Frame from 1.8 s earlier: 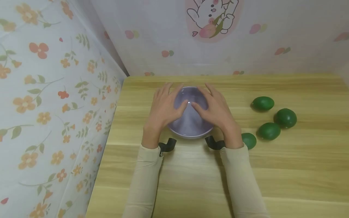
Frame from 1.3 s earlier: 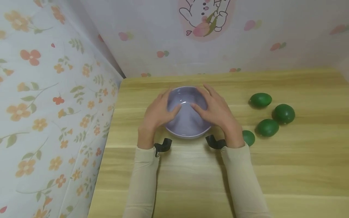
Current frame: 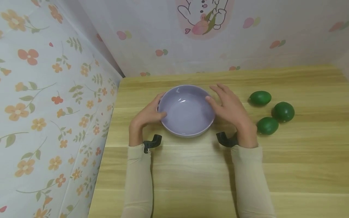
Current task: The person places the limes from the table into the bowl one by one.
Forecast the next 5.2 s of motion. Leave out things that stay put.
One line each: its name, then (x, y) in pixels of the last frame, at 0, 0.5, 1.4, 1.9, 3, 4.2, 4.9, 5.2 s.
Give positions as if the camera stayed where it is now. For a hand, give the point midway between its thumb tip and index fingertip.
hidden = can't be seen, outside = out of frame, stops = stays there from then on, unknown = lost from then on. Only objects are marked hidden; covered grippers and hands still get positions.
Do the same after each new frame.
small green lime: (245, 138) (245, 138) (245, 138) (245, 138) (245, 138) (244, 134) (230, 118) (226, 110)
right hand: (210, 92) (216, 93) (221, 113) (228, 126) (238, 140) (242, 134) (231, 120) (228, 114)

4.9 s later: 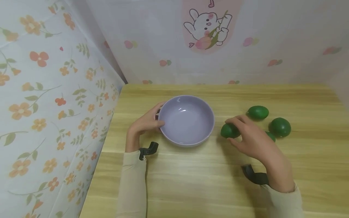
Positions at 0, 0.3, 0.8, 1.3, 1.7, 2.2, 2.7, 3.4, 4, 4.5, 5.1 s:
small green lime: (230, 131) (227, 124) (223, 116) (221, 112) (216, 110) (208, 109) (204, 106) (200, 105) (197, 107) (195, 108) (194, 109)
right hand: (230, 132) (226, 126) (222, 119) (220, 114) (216, 111) (209, 110) (205, 107) (201, 105) (197, 108) (195, 110) (194, 110)

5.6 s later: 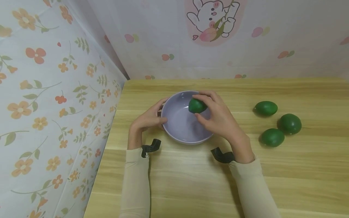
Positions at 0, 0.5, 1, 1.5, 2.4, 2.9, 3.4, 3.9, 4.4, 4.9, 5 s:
small green lime: (197, 105) (194, 108) (187, 111) stops
right hand: (198, 106) (201, 102) (201, 103) (208, 102) (222, 103) (228, 105) (233, 109) (242, 115) (251, 118) (256, 120) (256, 120)

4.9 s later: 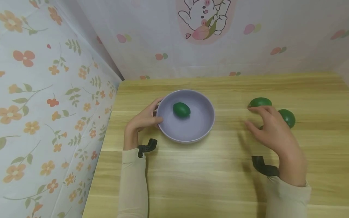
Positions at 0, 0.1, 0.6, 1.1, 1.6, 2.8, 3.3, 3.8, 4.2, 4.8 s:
oval green lime: (262, 128) (262, 128) (262, 128) (262, 128) (262, 128) (262, 128) (264, 132) (259, 130) (261, 126) (266, 118)
right hand: (250, 116) (251, 117) (252, 118) (254, 119) (254, 121) (261, 130) (265, 131) (262, 130) (261, 126) (262, 120)

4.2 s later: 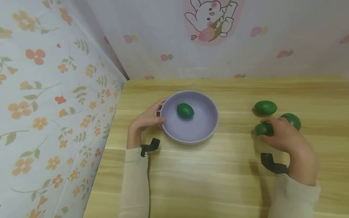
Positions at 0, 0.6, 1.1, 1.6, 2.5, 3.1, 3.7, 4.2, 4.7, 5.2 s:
oval green lime: (265, 129) (267, 123) (265, 122) (260, 119) (253, 114) (249, 112) (241, 111) (242, 108) (238, 107) (236, 105)
right hand: (265, 129) (266, 123) (263, 122) (257, 120) (250, 114) (246, 112) (238, 112) (239, 109) (236, 107) (234, 105)

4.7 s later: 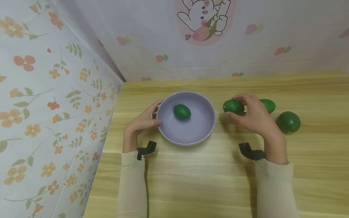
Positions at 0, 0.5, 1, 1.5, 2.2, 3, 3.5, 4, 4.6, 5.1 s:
oval green lime: (234, 107) (232, 105) (228, 103) (223, 101) (214, 100) (205, 100) (199, 102) (197, 103) (197, 105) (196, 107)
right hand: (233, 107) (231, 105) (226, 103) (222, 102) (214, 100) (205, 100) (199, 103) (197, 104) (196, 107) (195, 109)

